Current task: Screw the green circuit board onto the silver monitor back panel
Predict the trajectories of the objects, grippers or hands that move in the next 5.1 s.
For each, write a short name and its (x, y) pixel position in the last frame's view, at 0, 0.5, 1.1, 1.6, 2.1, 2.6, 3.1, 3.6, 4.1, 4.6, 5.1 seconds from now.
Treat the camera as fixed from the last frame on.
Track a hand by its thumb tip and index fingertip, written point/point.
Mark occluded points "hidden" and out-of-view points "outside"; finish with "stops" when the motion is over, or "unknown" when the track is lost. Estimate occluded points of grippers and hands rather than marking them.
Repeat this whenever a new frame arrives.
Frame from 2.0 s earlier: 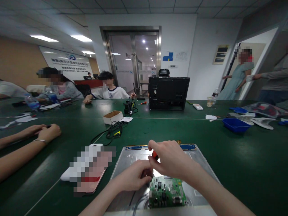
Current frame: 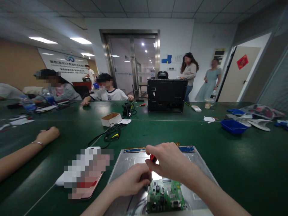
right hand: (148, 160)/(151, 158) (148, 161)/(151, 160) (150, 162)/(150, 158) (151, 165)/(145, 157) (149, 162)/(148, 158) (149, 162)/(149, 158) (149, 161)/(149, 157) (152, 165)/(145, 154) (150, 162)/(147, 156) (149, 165)/(148, 157) (148, 163)/(147, 155)

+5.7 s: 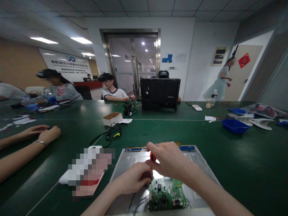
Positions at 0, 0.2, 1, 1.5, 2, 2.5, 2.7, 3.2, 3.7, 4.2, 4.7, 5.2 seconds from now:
orange and black screwdriver: (153, 158) (156, 154) (181, 148) (183, 155) (182, 156) (182, 155) (183, 153) (183, 155) (184, 156) (185, 132) (188, 139) (186, 142)
left hand: (146, 182)/(151, 181) (147, 183)/(151, 182) (145, 166)/(148, 163) (146, 167)/(146, 167) (145, 165)/(145, 167) (145, 160)/(147, 163) (159, 162)/(162, 165) (173, 169)/(178, 171) (177, 174)/(179, 178) (176, 175)/(178, 179) (175, 174)/(179, 178) (174, 174)/(178, 178)
right hand: (148, 161)/(150, 156) (152, 157)/(153, 150) (179, 147)/(183, 148) (181, 154)/(182, 155) (181, 154)/(181, 155) (181, 154)/(182, 154) (182, 153)/(183, 154) (183, 153)/(184, 154) (183, 155)/(185, 154) (181, 135)/(184, 128) (185, 142)/(186, 136) (184, 145)/(184, 140)

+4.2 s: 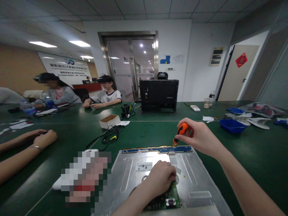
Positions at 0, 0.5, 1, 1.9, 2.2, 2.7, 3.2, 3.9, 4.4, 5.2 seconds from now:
orange and black screwdriver: (180, 134) (183, 141) (180, 144) (178, 153) (175, 155) (174, 156) (174, 155) (176, 154) (177, 157) (176, 158)
right hand: (175, 137)/(178, 130) (180, 144)/(181, 139) (179, 148)/(179, 142) (179, 158)/(177, 152) (178, 160)/(173, 155) (175, 161)/(172, 157) (176, 161)/(172, 156) (176, 156)/(172, 154) (176, 159)/(173, 156) (177, 160)/(171, 157)

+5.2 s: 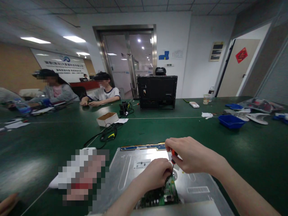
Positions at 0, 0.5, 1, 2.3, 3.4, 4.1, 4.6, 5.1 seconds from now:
right hand: (175, 157)/(168, 154) (173, 156)/(170, 152) (170, 158)/(174, 154) (172, 154)/(173, 152) (169, 156)/(173, 153) (174, 156)/(172, 153) (171, 156)/(171, 152) (171, 153)/(172, 151)

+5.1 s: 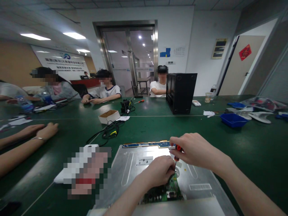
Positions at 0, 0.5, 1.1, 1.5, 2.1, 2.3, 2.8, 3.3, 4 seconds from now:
orange and black screwdriver: (178, 151) (178, 152) (178, 152) (179, 150) (181, 146) (181, 146) (181, 150) (179, 152) (179, 151)
left hand: (170, 172)/(172, 174) (171, 172)/(174, 173) (171, 172)/(173, 173) (172, 173)/(173, 173) (159, 159)/(161, 157) (147, 158)/(149, 157) (172, 172)/(173, 169) (170, 173)/(173, 175) (171, 172)/(173, 174)
right hand: (174, 151)/(175, 149) (177, 154)/(174, 151) (173, 153)/(173, 150) (177, 150)/(176, 149) (179, 144)/(179, 144) (179, 144)/(179, 144) (179, 150)/(177, 149) (178, 152)/(176, 150) (175, 152)/(175, 150)

